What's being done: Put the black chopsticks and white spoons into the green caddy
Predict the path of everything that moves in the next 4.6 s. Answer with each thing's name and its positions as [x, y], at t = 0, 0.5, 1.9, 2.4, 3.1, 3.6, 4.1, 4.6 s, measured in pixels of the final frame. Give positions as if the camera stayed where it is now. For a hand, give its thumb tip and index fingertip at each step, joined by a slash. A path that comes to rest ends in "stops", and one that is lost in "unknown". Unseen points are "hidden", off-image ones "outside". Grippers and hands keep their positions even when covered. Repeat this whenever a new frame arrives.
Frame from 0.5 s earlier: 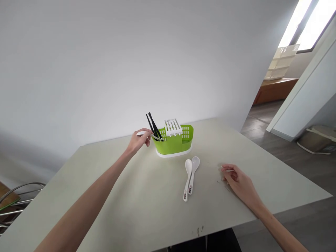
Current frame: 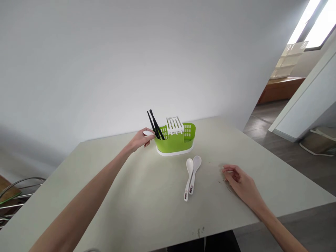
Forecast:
white ceramic soup spoon: [194, 173] [194, 173] [194, 176] [195, 159] [152, 136] stops
left hand: [156, 138]/[154, 135] [157, 134]/[153, 130] [133, 160]/[136, 164] [134, 160]/[137, 165] stops
right hand: [226, 172]/[224, 170] [226, 172]/[223, 171] [197, 161]/[199, 165] [200, 141]/[205, 145] [155, 128]/[159, 131] [154, 136]/[154, 136] [176, 153]/[175, 154] [189, 166]/[192, 166]

